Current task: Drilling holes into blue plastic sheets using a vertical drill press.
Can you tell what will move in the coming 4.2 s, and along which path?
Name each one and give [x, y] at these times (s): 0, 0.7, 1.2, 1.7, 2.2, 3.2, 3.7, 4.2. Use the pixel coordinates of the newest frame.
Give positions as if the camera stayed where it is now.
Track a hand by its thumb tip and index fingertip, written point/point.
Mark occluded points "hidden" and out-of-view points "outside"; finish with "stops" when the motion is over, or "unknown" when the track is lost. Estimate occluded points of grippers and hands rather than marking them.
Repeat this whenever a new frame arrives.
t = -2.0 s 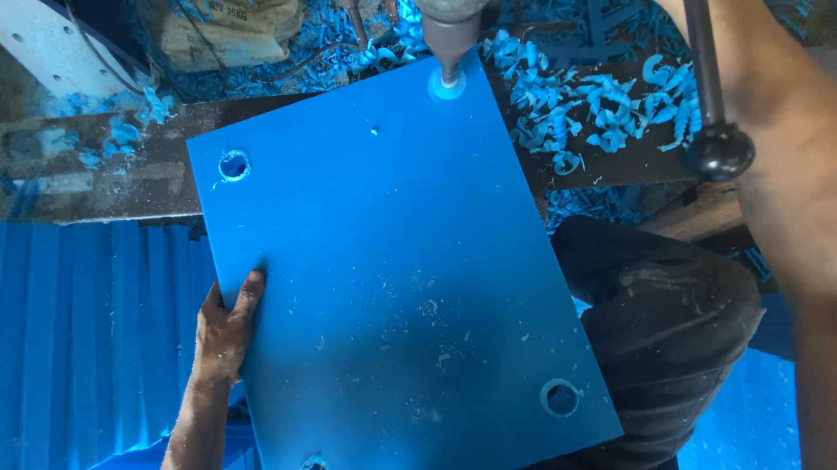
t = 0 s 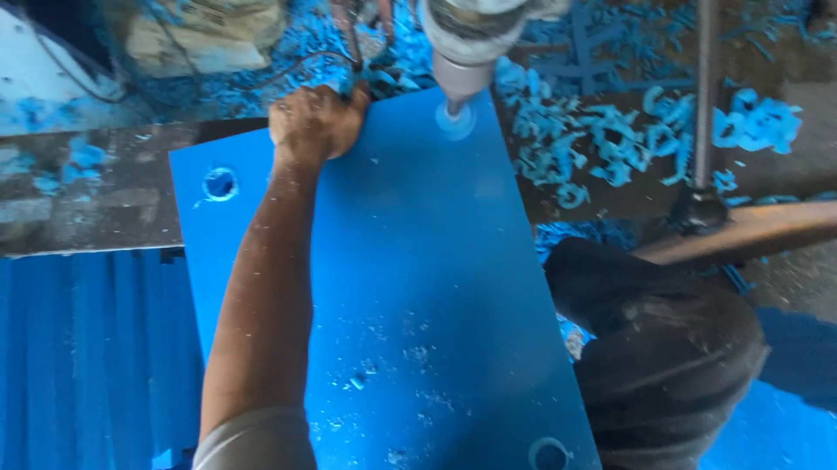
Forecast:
drill press feed handle: hidden hidden [658, 71] [670, 57] [679, 43] [668, 15] [673, 11] [675, 14]
left hand: [362, 96]/[328, 97] [352, 81]/[321, 111] [336, 82]/[311, 97] [334, 80]/[306, 95] [334, 87]/[314, 100] [330, 88]/[312, 99] stops

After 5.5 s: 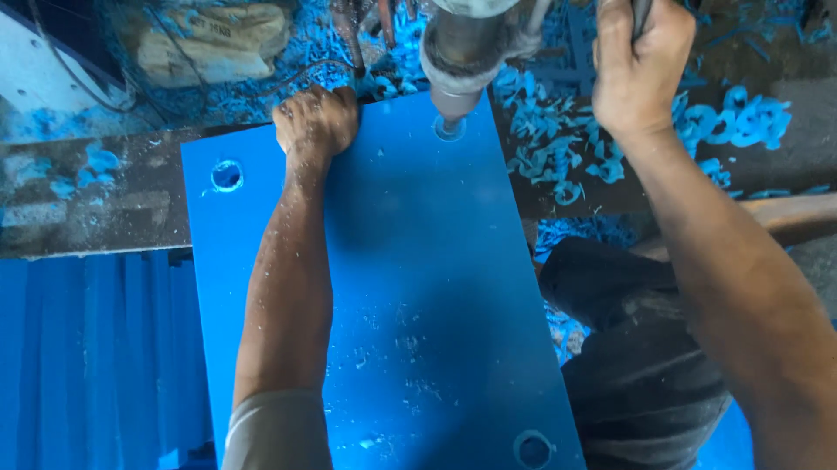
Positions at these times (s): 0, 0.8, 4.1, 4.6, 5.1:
drill press feed handle: [641, 16] [629, 22] hidden [548, 23] [592, 26]

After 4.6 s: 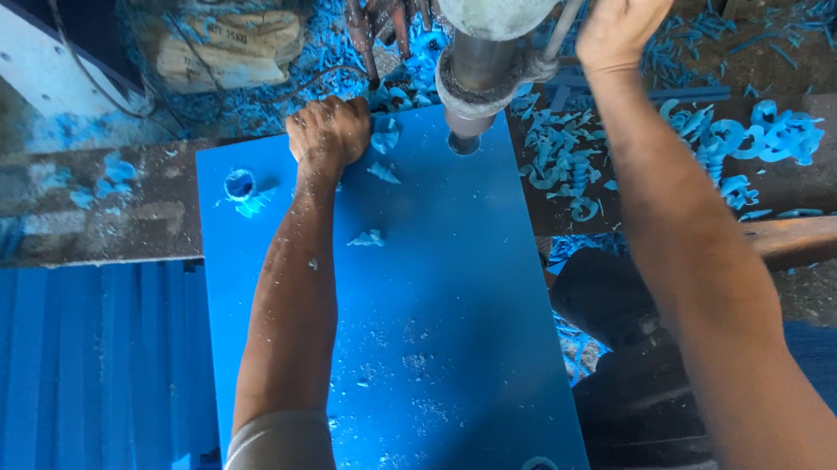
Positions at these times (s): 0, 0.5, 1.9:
blue plastic sheet with large corner holes: [386, 324] [389, 322] [379, 300]
drill press feed handle: [565, 23] [614, 26] outside
left hand: [355, 105]/[340, 110] [352, 103]/[338, 113] [315, 51]/[310, 37]
right hand: outside [689, 91]/[678, 81] outside

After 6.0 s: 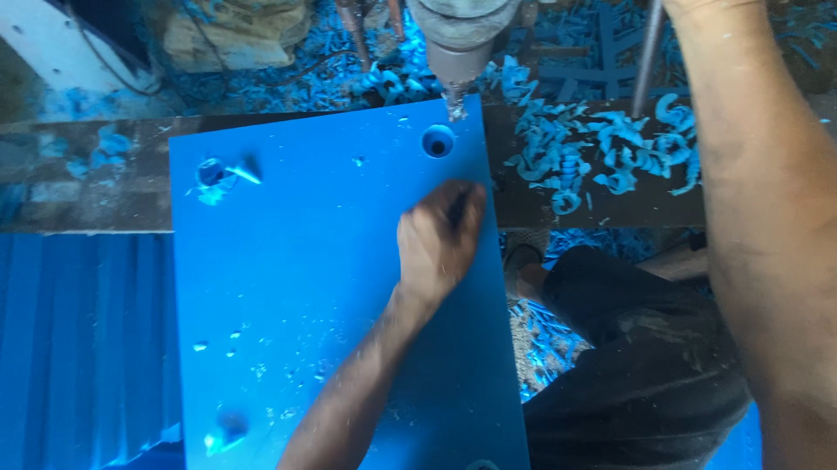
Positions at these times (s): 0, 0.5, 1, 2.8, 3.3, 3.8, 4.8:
blue plastic sheet with large corner holes: [343, 313] [343, 313] [337, 372] [221, 453] [204, 467] outside outside
left hand: [481, 197]/[470, 198] [213, 213]/[210, 194] [226, 361]/[193, 337] outside outside outside outside

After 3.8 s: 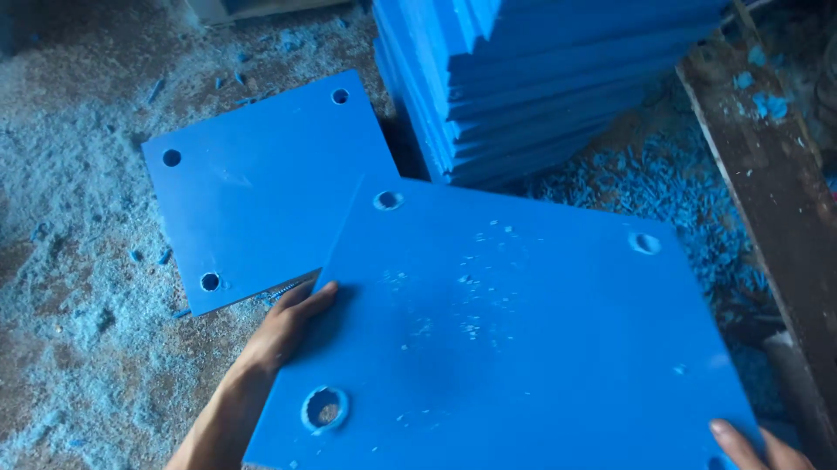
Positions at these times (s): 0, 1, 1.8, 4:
blue plastic sheet with large corner holes: [504, 342] [264, 201] [324, 175] hidden
left hand: [330, 289]/[334, 284] [120, 250]/[137, 257] [446, 241]/[455, 196] [581, 267]/[592, 264]
right hand: [725, 442]/[708, 409] [405, 181]/[430, 192] [629, 420]/[631, 405] outside

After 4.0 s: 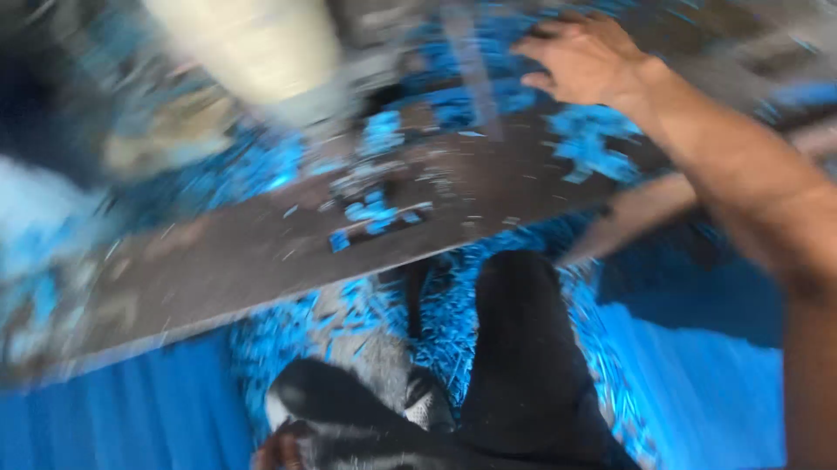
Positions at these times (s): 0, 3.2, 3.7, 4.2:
blue plastic sheet with small pilot holes: hidden [667, 388] [423, 358] [333, 351]
left hand: [312, 433]/[309, 420] [458, 394]/[439, 371] [238, 441]/[240, 416] [161, 434]/[173, 429]

